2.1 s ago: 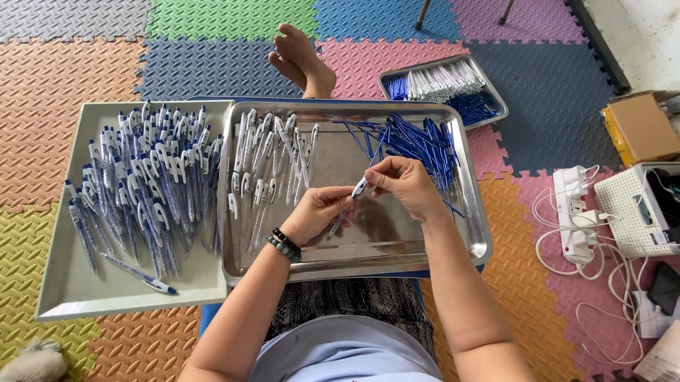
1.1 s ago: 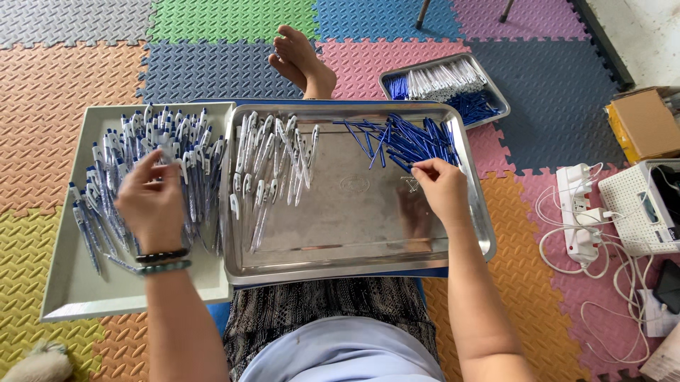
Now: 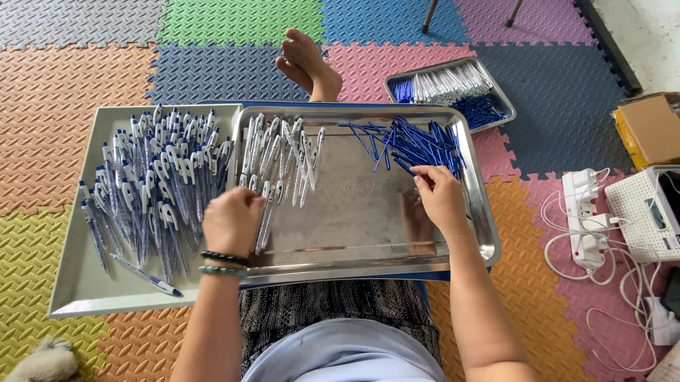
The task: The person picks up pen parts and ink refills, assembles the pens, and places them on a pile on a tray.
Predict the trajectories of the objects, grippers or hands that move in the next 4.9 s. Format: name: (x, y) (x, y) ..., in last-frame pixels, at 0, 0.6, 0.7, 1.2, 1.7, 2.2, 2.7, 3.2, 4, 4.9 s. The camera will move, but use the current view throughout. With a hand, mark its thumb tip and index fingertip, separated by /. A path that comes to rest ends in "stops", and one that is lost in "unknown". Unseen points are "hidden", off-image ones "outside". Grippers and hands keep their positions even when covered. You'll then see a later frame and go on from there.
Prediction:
clear pen barrel with white clip: (260, 211) (328, 192) (349, 195) (352, 199) (352, 199) (347, 192) (356, 202) (358, 205) (360, 207) (353, 200)
thin blue ink refill: hidden hidden hidden (451, 205) (451, 205) (442, 197) (415, 162) (383, 157) (372, 177) hidden
small metal spring: hidden (397, 167) (385, 164) (364, 174) hidden hidden hidden hidden hidden hidden
left hand: (263, 203)/(255, 202) (338, 189)/(335, 176) (356, 194)/(355, 179) (358, 200)/(358, 185) (359, 201)/(359, 184) (348, 190)/(350, 175) (358, 204)/(359, 183) (363, 209)/(364, 187) (364, 213)/(366, 191) (356, 204)/(357, 183)
right hand: (418, 178)/(413, 172) (397, 169)/(401, 164) (388, 165)/(393, 160) (365, 171)/(372, 165) (372, 175)/(374, 169) (449, 202)/(449, 199) (413, 161)/(429, 140) (387, 153)/(408, 122) (377, 162)/(385, 138) (411, 175)/(412, 171)

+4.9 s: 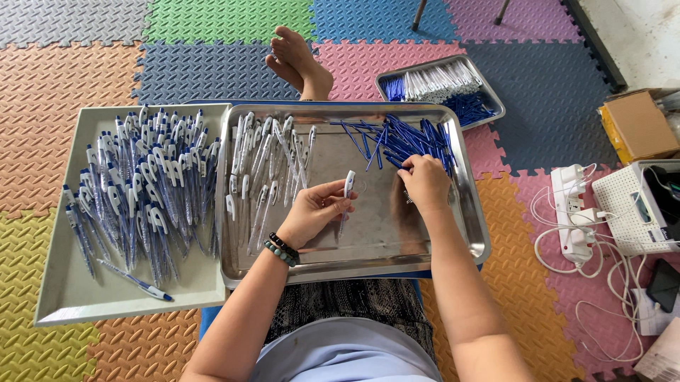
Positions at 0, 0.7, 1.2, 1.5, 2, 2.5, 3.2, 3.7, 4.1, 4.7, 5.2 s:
clear pen barrel with white clip: (346, 198) (344, 199) (344, 201) (345, 202) (347, 203) (347, 204) (344, 203) (344, 205) (344, 205) (288, 176) (137, 198)
blue pen plunger: hidden (375, 162) (370, 160) (362, 162) (357, 170) (356, 173) (354, 173) hidden hidden hidden hidden
left hand: (350, 202)/(350, 180) (350, 202)/(349, 181) (350, 202)/(349, 182) (352, 204)/(352, 183) (352, 205)/(352, 184) (352, 206)/(353, 184) (348, 200)/(351, 182) (348, 202)/(351, 183) (349, 203)/(352, 185) (291, 179)/(285, 154) (145, 190)/(121, 178)
right hand: (404, 172)/(405, 167) (384, 152)/(386, 151) (375, 147)/(379, 133) (368, 147)/(373, 140) (358, 157)/(360, 148) (358, 162)/(359, 155) (354, 169)/(355, 168) (354, 169)/(358, 170) (355, 171)/(357, 171) (379, 162)/(381, 155) (401, 192)/(406, 189)

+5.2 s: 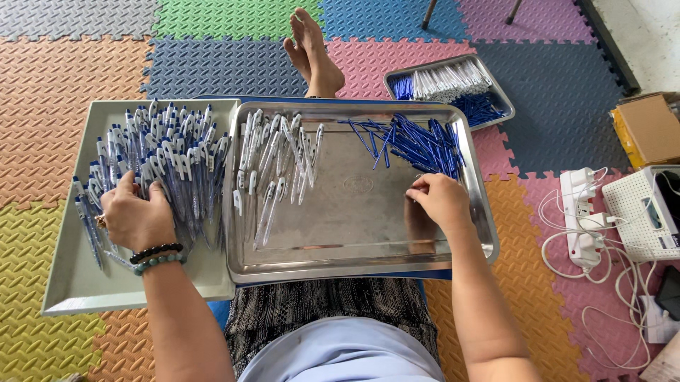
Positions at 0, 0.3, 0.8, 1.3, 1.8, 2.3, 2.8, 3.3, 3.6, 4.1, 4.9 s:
clear pen barrel with white clip: (273, 209) (273, 209) (282, 187) (370, 188) (365, 190) (359, 189) (368, 195) (366, 191) (358, 186) (359, 185) (364, 187)
thin blue ink refill: hidden hidden hidden hidden hidden hidden hidden hidden hidden (392, 140) (375, 160)
small metal spring: hidden hidden (398, 178) (375, 188) (372, 190) (363, 191) (387, 165) hidden hidden hidden hidden
small metal spring: hidden hidden (391, 176) hidden hidden hidden (386, 199) stops
left hand: (154, 185)/(130, 173) (255, 196)/(249, 193) (280, 197)/(278, 189) (377, 190)/(367, 181) (370, 188)/(364, 182) (362, 186)/(357, 180) (370, 198)/(370, 188) (367, 194)/(368, 184) (358, 186)/(362, 177) (361, 186)/(363, 177) (365, 189)/(369, 178)
right hand: (408, 193)/(413, 190) (411, 186)/(412, 187) (402, 183)/(406, 177) (375, 190)/(379, 183) (368, 195)/(372, 188) (361, 203)/(364, 191) (390, 160)/(397, 156) (382, 162)/(383, 160) (380, 161)/(376, 165) (411, 123)/(414, 121) (382, 143)/(387, 133)

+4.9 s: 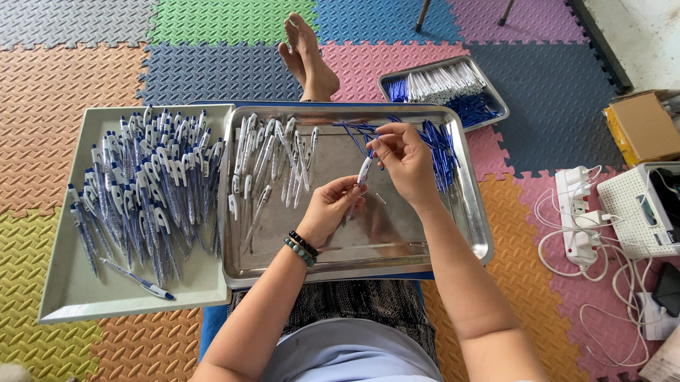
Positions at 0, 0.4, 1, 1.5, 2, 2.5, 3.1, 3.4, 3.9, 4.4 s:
blue pen plunger: (380, 158) (380, 158) (381, 152) (376, 158) (378, 154) (375, 157) (374, 157) (372, 155) (367, 158) (361, 159)
right hand: (375, 142)/(380, 133) (379, 139)/(380, 141) (382, 160)/(381, 151) (381, 145)/(388, 139) (377, 142)/(383, 134) (377, 141)/(380, 139) (373, 140)/(378, 142) (375, 140)/(372, 136) (365, 146)/(369, 142) (360, 146)/(357, 139)

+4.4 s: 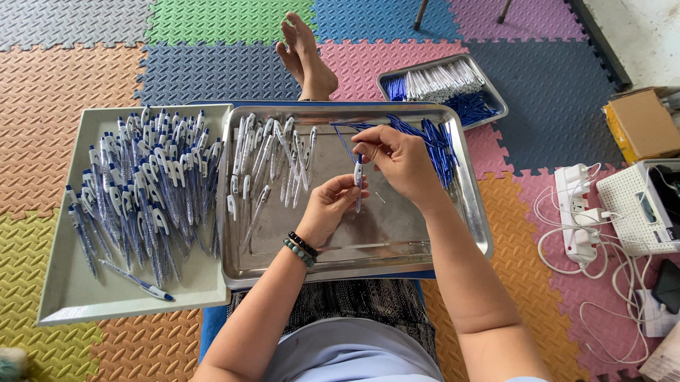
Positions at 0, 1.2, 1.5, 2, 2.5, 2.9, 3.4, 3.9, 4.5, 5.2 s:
clear pen barrel with white clip: (358, 186) (356, 186) (355, 186) (319, 174) (149, 195) hidden hidden hidden hidden hidden
clear pen barrel with white clip: (256, 215) (256, 215) (256, 215) (256, 215) (256, 215) (258, 209) (307, 187) (341, 196) stops
small metal spring: (379, 196) (379, 196) (379, 196) (379, 196) (377, 197) (380, 185) (375, 170) (356, 165) hidden hidden
left hand: (360, 187)/(362, 177) (356, 187)/(359, 176) (356, 187)/(359, 176) (320, 178)/(318, 166) (164, 187)/(150, 178) (267, 210)/(254, 203) (309, 188)/(311, 175) (344, 188)/(348, 177) stops
right hand: (358, 145)/(355, 138) (369, 151)/(366, 150) (367, 153)/(366, 152) (392, 144)/(393, 141) (379, 197)/(381, 198) (382, 187)/(378, 177) (374, 173)/(377, 166) (357, 159)/(364, 154) (393, 151)/(396, 149) (419, 167)/(419, 164)

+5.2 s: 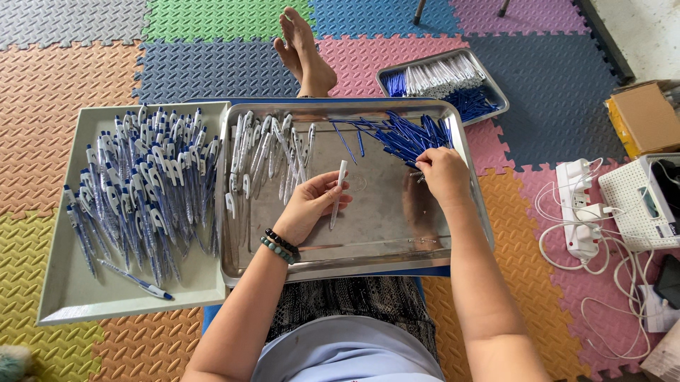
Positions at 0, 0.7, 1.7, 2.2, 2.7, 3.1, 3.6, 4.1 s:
thin blue ink refill: (343, 141) (343, 141) (359, 114) (341, 134) hidden hidden hidden hidden
right hand: (419, 164)/(419, 161) (408, 157)/(407, 154) (353, 127)/(364, 107) (337, 148)/(341, 139) (366, 153)/(364, 137) (372, 160)/(369, 149) (352, 144)/(351, 134) (355, 139)/(355, 128)

